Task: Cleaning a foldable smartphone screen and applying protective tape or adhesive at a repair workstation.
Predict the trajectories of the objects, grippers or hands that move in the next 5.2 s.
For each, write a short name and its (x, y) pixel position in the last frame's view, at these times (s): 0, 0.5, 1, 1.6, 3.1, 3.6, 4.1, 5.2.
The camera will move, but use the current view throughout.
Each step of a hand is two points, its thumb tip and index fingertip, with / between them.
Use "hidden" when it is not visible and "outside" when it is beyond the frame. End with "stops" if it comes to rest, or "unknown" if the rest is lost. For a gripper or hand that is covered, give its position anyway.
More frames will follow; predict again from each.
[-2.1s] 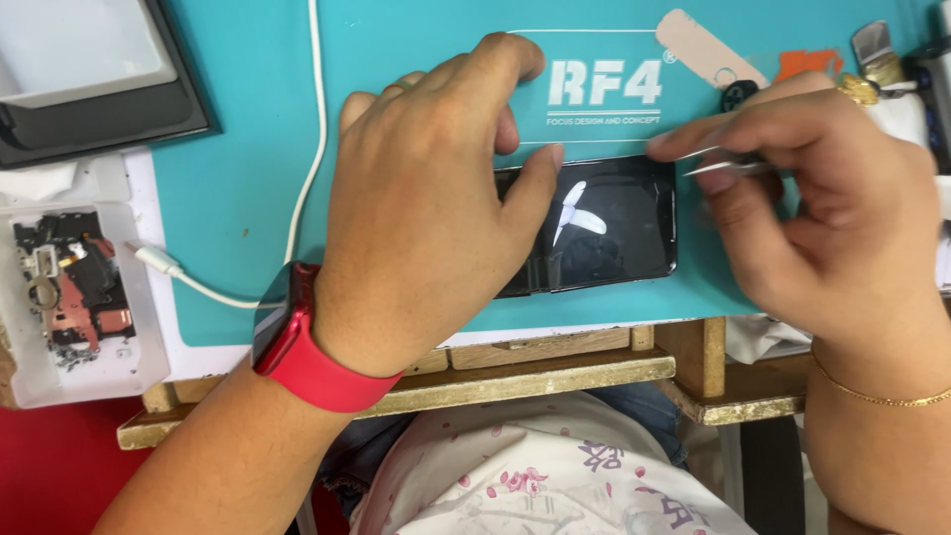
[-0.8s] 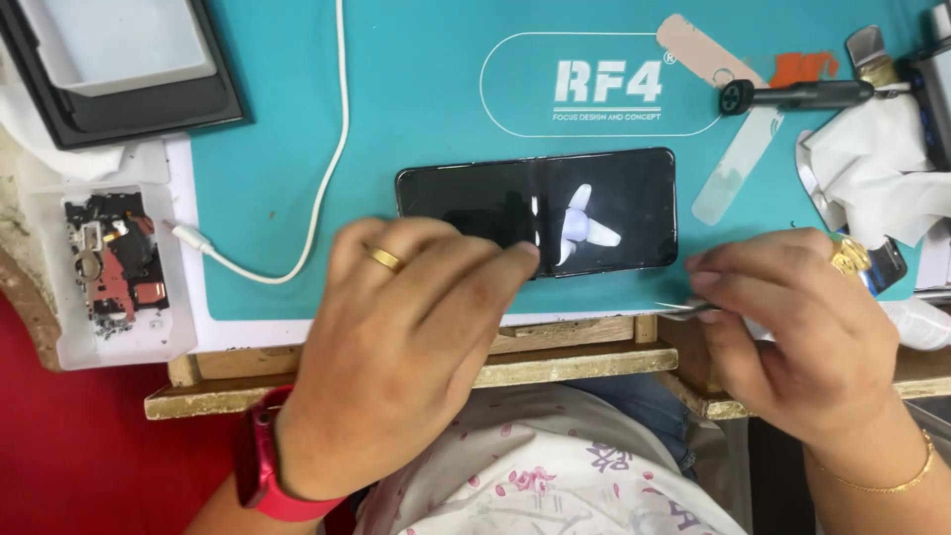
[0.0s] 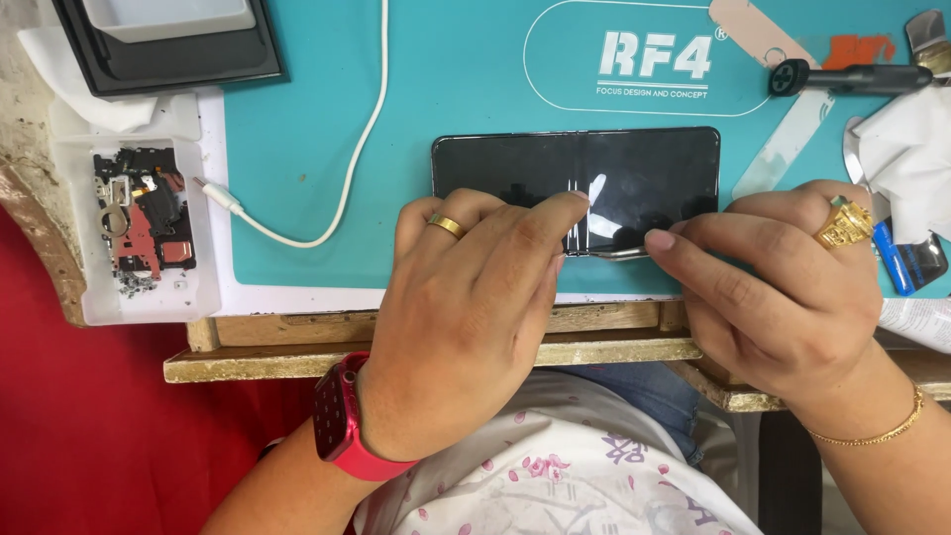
metal tweezers: (627, 253) (620, 255) (616, 255) (650, 242) (899, 131) (871, 126) hidden outside
left hand: (547, 245)/(579, 210) (545, 245)/(578, 214) (544, 246)/(576, 215) (545, 244)/(550, 175) (586, 238)/(542, 142) (592, 239)/(538, 144) (555, 272)/(498, 143) (586, 307)/(543, 189)
right hand: (711, 257)/(656, 237) (712, 254)/(650, 243) (715, 255)/(646, 246) (732, 235)/(681, 233) (761, 234)/outside (751, 235)/(932, 91) outside outside

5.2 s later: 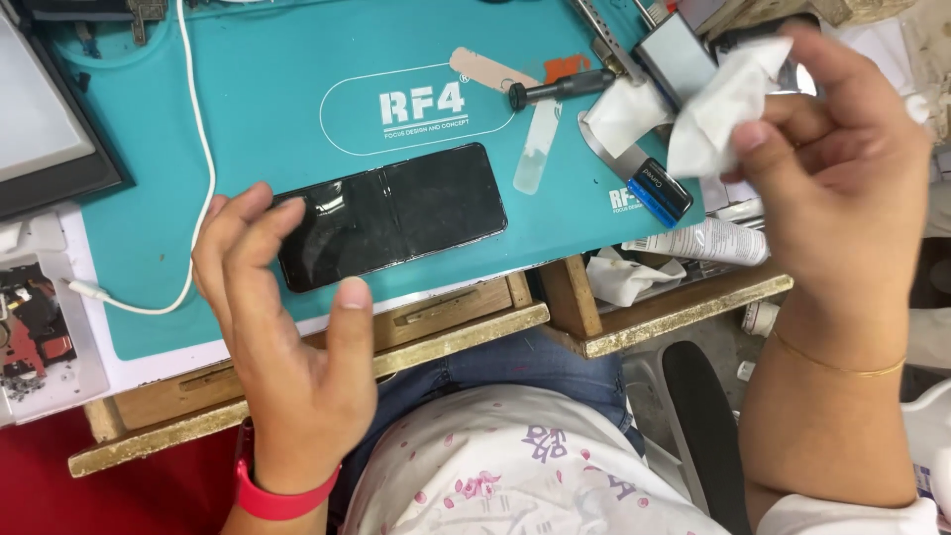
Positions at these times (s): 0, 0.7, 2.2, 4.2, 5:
white cleaning cloth: (624, 116) (624, 116) (552, 276) hidden (547, 269)
white cleaning cloth: (725, 107) (706, 159) stops
needle-tip squeeze bottle: hidden hidden (791, 154) hidden (263, 374)
left hand: (344, 281)/(301, 209) (325, 330)/(286, 275) (523, 240)/(523, 258) (808, 318)/(852, 239) (294, 369)/(323, 324)
right hand: (741, 122)/(794, 44) (755, 102)/(745, 59) (594, 243)/(537, 216) unknown

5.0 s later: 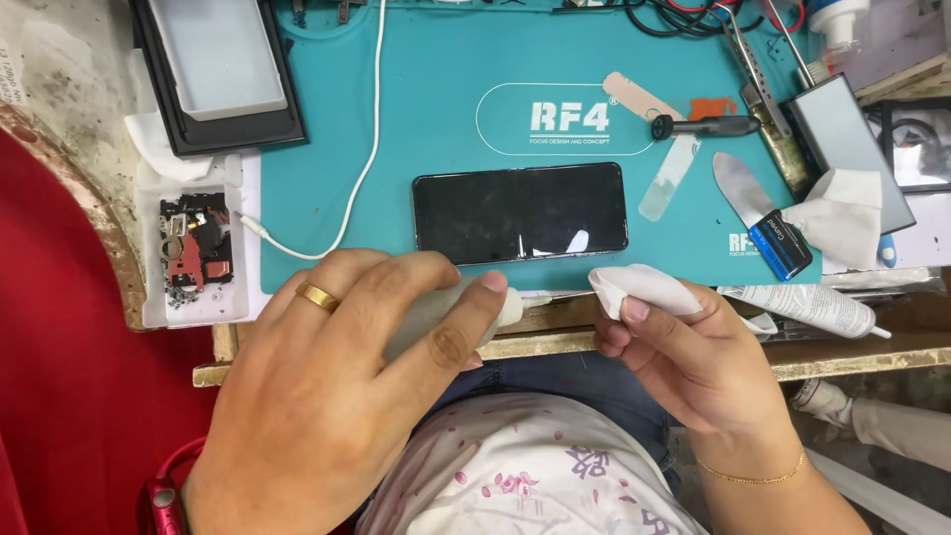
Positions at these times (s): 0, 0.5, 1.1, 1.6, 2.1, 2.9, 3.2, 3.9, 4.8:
white cleaning cloth: (642, 288) (640, 280) (628, 262) (423, 265) (418, 195) (457, 270) (449, 279) (460, 256) (432, 204)
needle-tip squeeze bottle: (438, 315) (435, 307) (397, 296) (250, 179) (296, 178) (306, 164) stops
left hand: (442, 320)/(491, 283) (434, 312)/(486, 276) (411, 297)/(428, 257) (247, 206)/(221, 112) (303, 184)/(254, 138) (315, 184)/(243, 126) (320, 189)/(237, 129) (346, 261)/(360, 235) (445, 261)/(393, 212)
right hand: (630, 310)/(598, 282) (629, 302)/(596, 269) (615, 283)/(584, 249) (450, 254)/(407, 248) (441, 213)/(401, 198) (485, 263)/(431, 235) (481, 271)/(432, 250) (510, 258)/(479, 240) (483, 205)/(442, 192)

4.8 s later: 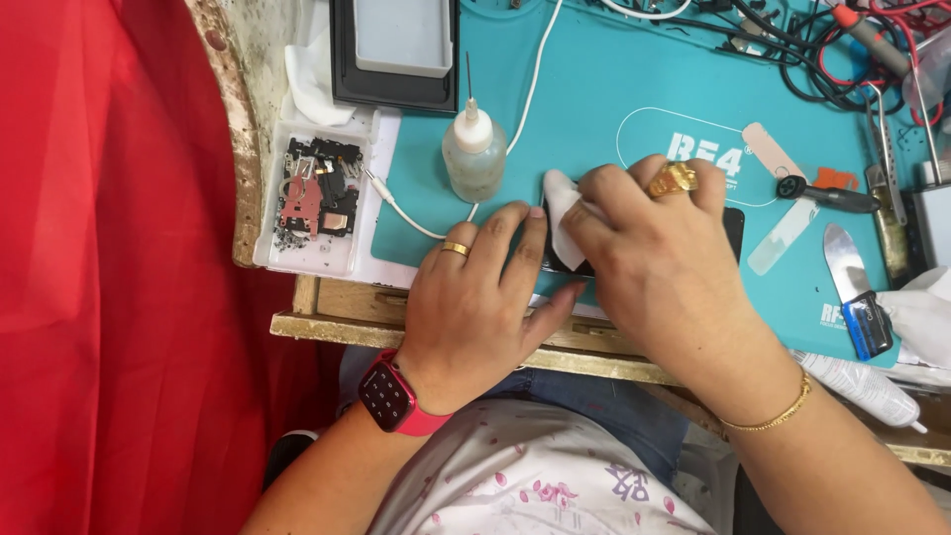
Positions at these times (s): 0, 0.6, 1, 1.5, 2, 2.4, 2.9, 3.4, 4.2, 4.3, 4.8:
white cleaning cloth: (563, 215) (570, 223) (631, 219) (606, 221) (657, 235) (668, 225) (698, 226) (669, 233) (647, 246) (650, 286) (694, 310)
left hand: (581, 277)/(540, 217) (581, 276)/(540, 210) (628, 286)/(590, 170) (621, 285)/(584, 165) (630, 287)/(596, 169) (636, 282)/(612, 174) (633, 283)/(611, 174) (631, 283)/(611, 175) (635, 293)/(610, 177) (631, 295)/(610, 176) (594, 261)/(619, 175)
right hand: (617, 228)/(578, 206) (632, 226)/(559, 186) (684, 235)/(647, 229) (671, 237)/(632, 233) (722, 254)/(664, 216) (738, 256)/(680, 235) (747, 237)/(679, 192) (721, 255)/(678, 237) (710, 275)/(661, 253) (710, 306)/(672, 287) (735, 335)/(690, 301)

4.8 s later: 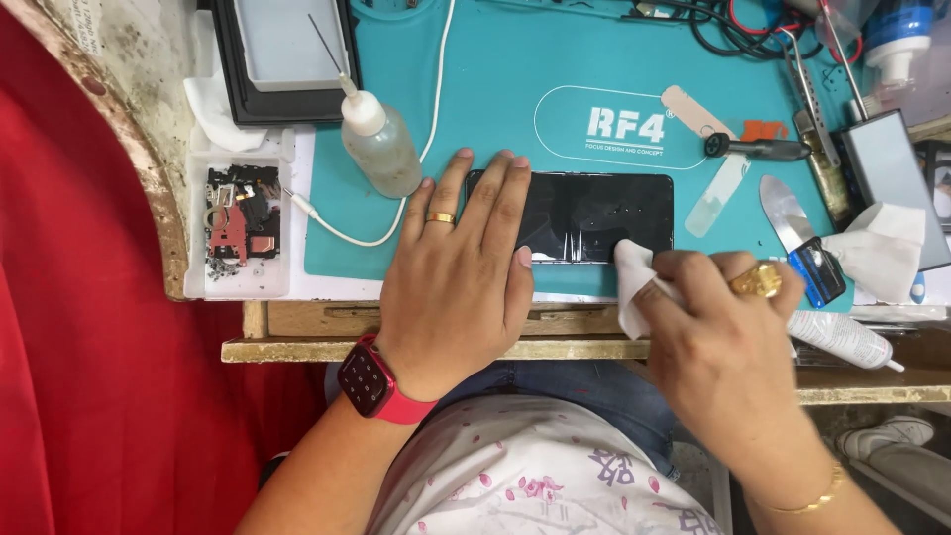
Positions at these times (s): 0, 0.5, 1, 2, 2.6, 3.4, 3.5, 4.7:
white cleaning cloth: (635, 282) (603, 252) (613, 213) (677, 273) (673, 227) (629, 291) (604, 293) (561, 291)
left hand: (519, 248)/(526, 160) (518, 250)/(524, 162) (518, 250)/(524, 163) (523, 247)/(527, 161) (521, 248)/(526, 162) (519, 250)/(524, 164) (519, 251)/(525, 163) (497, 259)/(507, 160)
right hand: (677, 301)/(629, 274) (667, 276)/(631, 253) (678, 256)/(625, 241) (716, 328)/(678, 296) (737, 275)/(683, 249) (670, 315)/(630, 294) (643, 318)/(615, 315) (601, 309)/(555, 281)

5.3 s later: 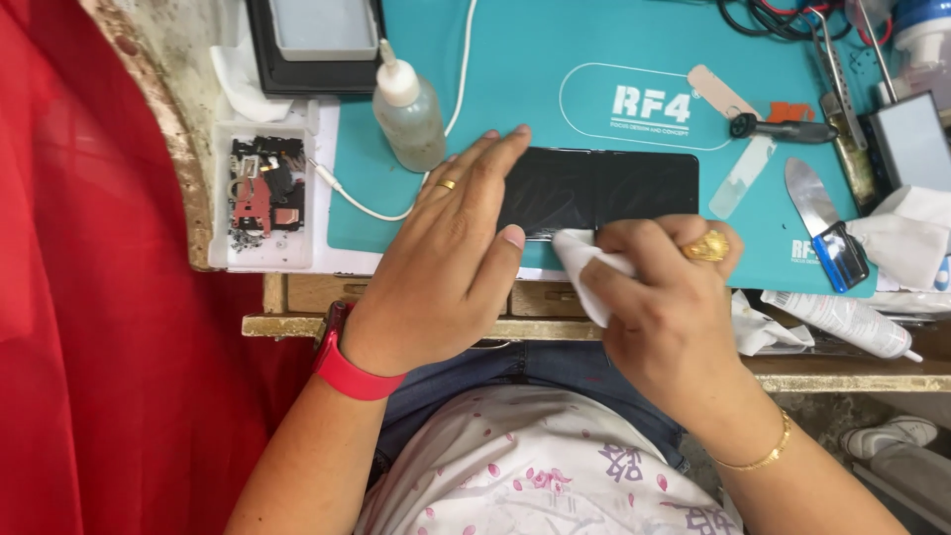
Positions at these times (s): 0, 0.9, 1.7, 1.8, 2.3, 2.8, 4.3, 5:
black foldable smartphone: (591, 195) (591, 195) (591, 195) (591, 195) (591, 195) (591, 195) (653, 186) (663, 168)
white cleaning cloth: (585, 270) (563, 252) (517, 246) (518, 243) (717, 154) (703, 238) (805, 229) (823, 236)
left hand: (502, 228)/(526, 137) (456, 233)/(517, 144) (455, 234)/(512, 144) (455, 233)/(511, 143) (470, 230)/(521, 142) (633, 259)/(655, 148) (627, 238)/(690, 122) (630, 219)/(702, 104)
right hand: (633, 274)/(565, 262) (595, 249)/(532, 241) (577, 258)/(535, 262) (581, 253)/(537, 266) (751, 194)/(704, 174) (751, 279)/(708, 258) (802, 242)/(794, 190) (806, 233)/(806, 202)

